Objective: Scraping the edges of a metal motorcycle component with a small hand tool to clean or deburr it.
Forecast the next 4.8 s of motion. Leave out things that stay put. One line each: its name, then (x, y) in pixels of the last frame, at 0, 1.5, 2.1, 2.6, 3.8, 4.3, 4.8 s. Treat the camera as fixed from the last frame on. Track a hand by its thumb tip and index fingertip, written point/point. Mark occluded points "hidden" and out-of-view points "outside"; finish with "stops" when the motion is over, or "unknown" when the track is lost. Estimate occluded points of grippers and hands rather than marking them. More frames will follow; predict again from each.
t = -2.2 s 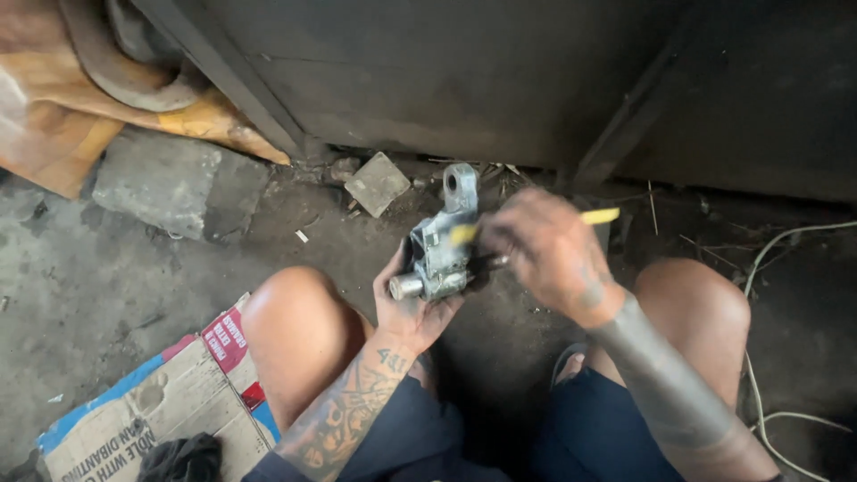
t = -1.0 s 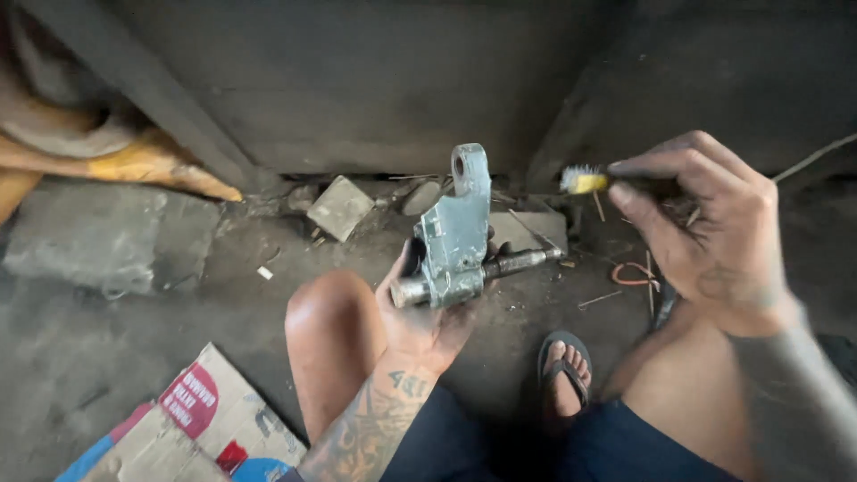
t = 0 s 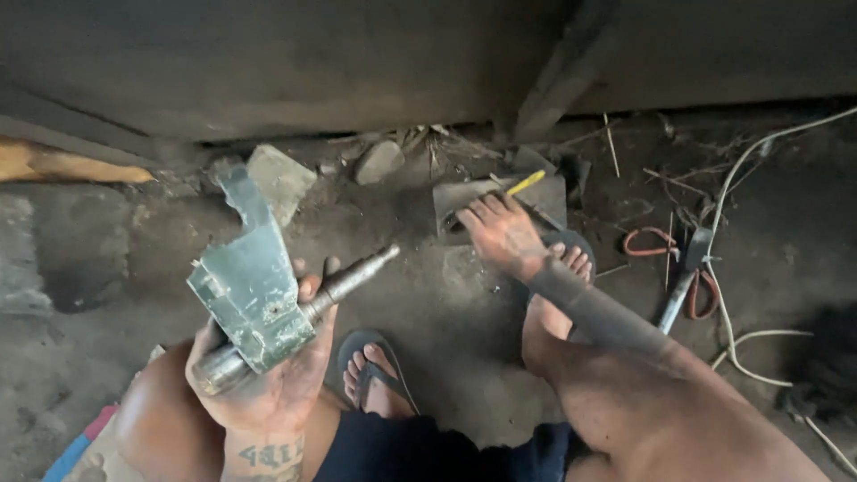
green metal motorcycle bracket with axle shaft: (254, 292) outside (278, 402) (273, 327) (283, 335) (220, 349) (238, 355)
small yellow-handled wire brush: (517, 187) (447, 252) stops
small dark-handled scraping knife: (533, 210) (645, 143) outside (377, 405) (365, 430) (304, 446) (310, 458)
left hand: (219, 312)/(255, 259) outside outside/(289, 362) (228, 366)/(305, 301) (230, 389)/(304, 293) (194, 424)/(251, 297) (236, 450)/(224, 254)
right hand: (471, 229)/(463, 210) (702, 169)/(650, 136) outside (470, 407)/(404, 372) (464, 411)/(391, 377) (439, 406)/(349, 388) (422, 425)/(360, 417)

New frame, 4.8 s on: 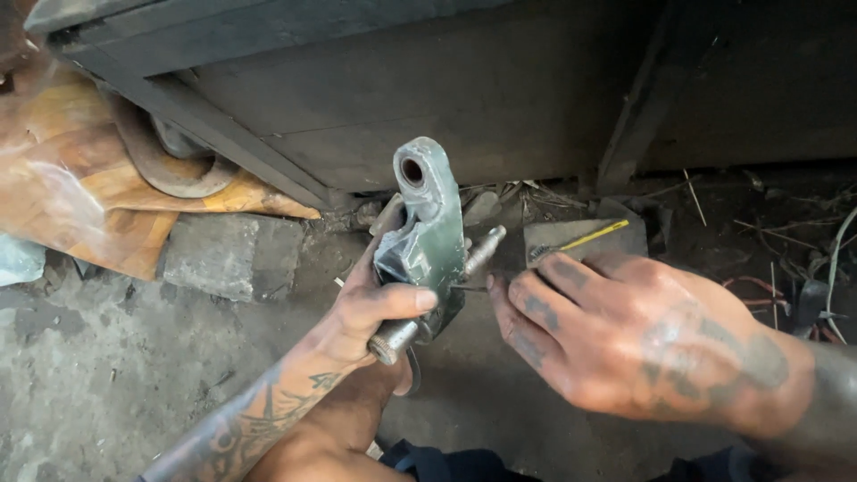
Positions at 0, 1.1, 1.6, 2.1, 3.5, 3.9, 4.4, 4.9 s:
green metal motorcycle bracket with axle shaft: (428, 254) (381, 270) (373, 271) (382, 273) (450, 309) (470, 332) (474, 364) (457, 348)
small dark-handled scraping knife: (479, 288) (476, 315) (476, 317) (471, 311) hidden hidden hidden hidden
left hand: (418, 303)/(432, 198) (365, 347)/(358, 192) (360, 343)/(377, 212) (372, 344)/(376, 200) (443, 369)/(447, 266) (447, 388)/(468, 289) (452, 403)/(473, 317) (441, 392)/(451, 296)
right hand: (542, 309)/(506, 286) (534, 346)/(493, 313) (555, 353)/(504, 317) (551, 347)/(501, 304) (508, 316)/(480, 308) (501, 316)/(473, 305) (499, 316)/(475, 317) (499, 310)/(471, 308)

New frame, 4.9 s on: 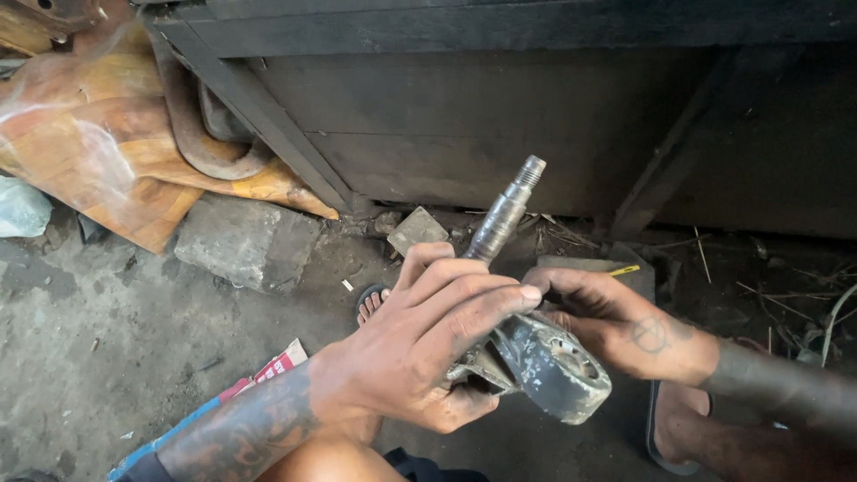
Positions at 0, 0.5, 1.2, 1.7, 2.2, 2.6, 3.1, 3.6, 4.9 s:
green metal motorcycle bracket with axle shaft: (522, 345) (524, 341) (467, 279) (430, 234) (455, 254) (463, 250) (482, 270) (510, 318) (507, 274)
small dark-handled scraping knife: hidden hidden (560, 290) (567, 291) (532, 301) (515, 291) hidden hidden (599, 309)
left hand: (494, 388)/(530, 293) (504, 385)/(532, 288) (477, 341)/(485, 226) (407, 274)/(430, 179) (444, 323)/(460, 189) (469, 321)/(461, 203) (500, 321)/(489, 218) (516, 362)/(515, 269) (493, 316)/(499, 220)
right hand: (544, 321)/(519, 316) (553, 331)/(529, 302) (574, 303)/(553, 308) (618, 321)/(568, 282) (612, 337)/(555, 290) (597, 340)/(538, 278) (568, 307)/(535, 282) (571, 317)/(543, 302) (678, 352)/(627, 320)

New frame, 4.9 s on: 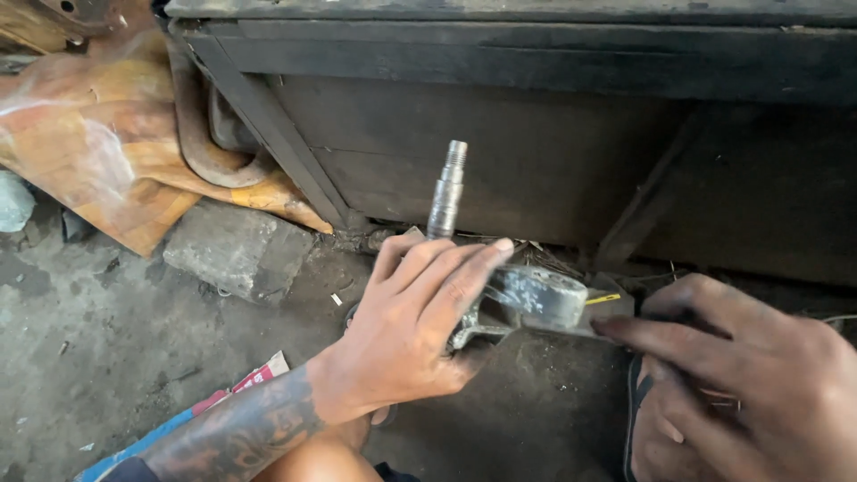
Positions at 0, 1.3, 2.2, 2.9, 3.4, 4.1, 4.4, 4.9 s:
green metal motorcycle bracket with axle shaft: (503, 295) (505, 277) (516, 280) (515, 279) (514, 281) (530, 283) (534, 287) (523, 277)
small dark-handled scraping knife: (587, 333) (542, 327) (537, 320) (543, 323) (539, 328) (543, 318) stops
left hand: (486, 335)/(501, 244) (480, 335)/(508, 232) (474, 337)/(514, 229) (481, 328)/(516, 231) (479, 326)/(516, 234) (493, 323)/(532, 230) (497, 323)/(536, 235) (489, 315)/(526, 227)
right hand: (659, 378)/(612, 345) (602, 378)/(563, 340) (610, 378)/(561, 328) (601, 357)/(558, 325) (601, 370)/(559, 331) (593, 350)/(569, 323) (600, 365)/(565, 332) (592, 347)/(561, 325)

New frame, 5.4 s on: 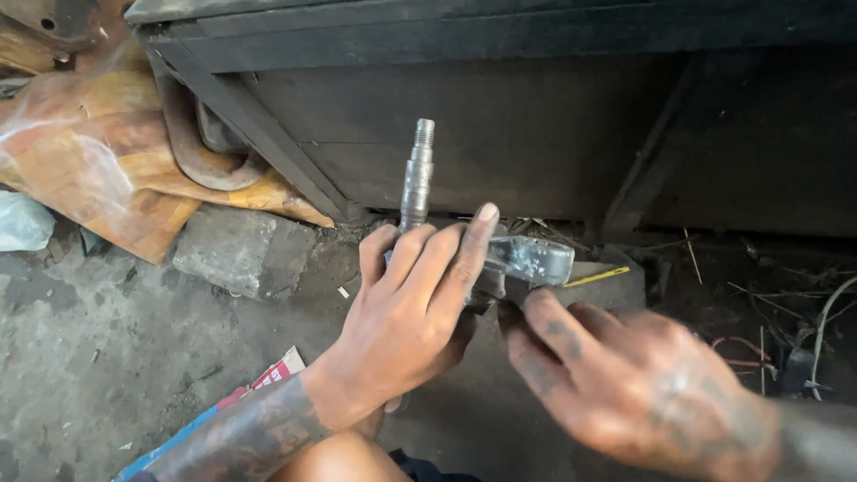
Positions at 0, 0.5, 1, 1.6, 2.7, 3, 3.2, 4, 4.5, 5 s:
green metal motorcycle bracket with axle shaft: (498, 264) (484, 267) (476, 271) (481, 278) (481, 294) (476, 300) (455, 306) (438, 322) (436, 346) (438, 357)
small dark-handled scraping knife: (503, 304) (537, 318) (536, 331) (537, 317) (497, 341) (531, 356) (620, 337) (703, 265) (620, 327) (538, 387)
left hand: (465, 300)/(484, 211) (453, 306)/(470, 220) (446, 310)/(467, 228) (444, 308)/(467, 236) (449, 336)/(472, 246) (435, 348)/(467, 250) (438, 355)/(451, 257) (427, 379)/(441, 274) (432, 384)/(435, 291) (427, 399)/(431, 314)
right hand: (556, 345)/(524, 319) (576, 353)/(534, 317) (595, 385)/(547, 345) (591, 359)/(551, 334) (548, 370)/(530, 351) (600, 401)/(547, 372) (691, 408)/(659, 377) (708, 368)/(702, 263) (676, 400)/(650, 367) (590, 408)/(559, 398)

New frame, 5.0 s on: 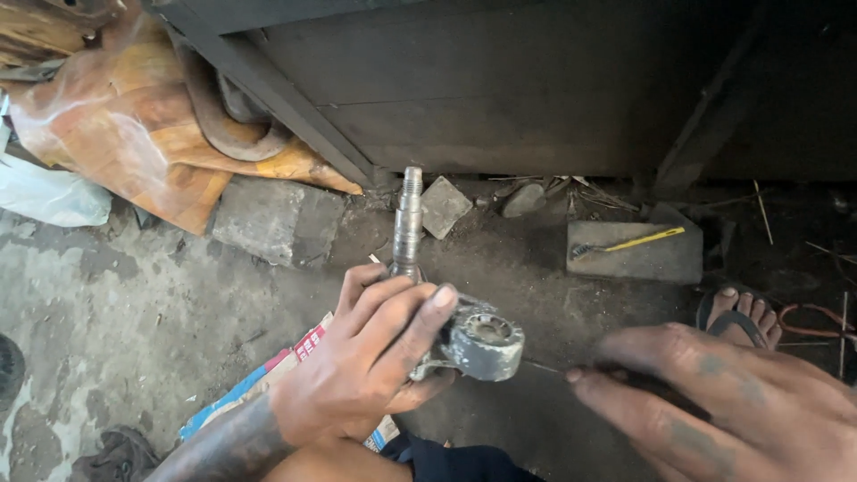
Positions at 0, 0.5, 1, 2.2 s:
green metal motorcycle bracket with axle shaft: (458, 337) (484, 333) (489, 297) (546, 211)
small dark-handled scraping knife: (568, 374) (533, 371) (504, 323) outside
left hand: (447, 378)/(449, 293) (443, 373)/(477, 291) (442, 353)/(489, 258) (583, 239)/(593, 222)
right hand: (628, 400)/(591, 387) (579, 404)/(529, 380) (533, 374)/(521, 351) outside

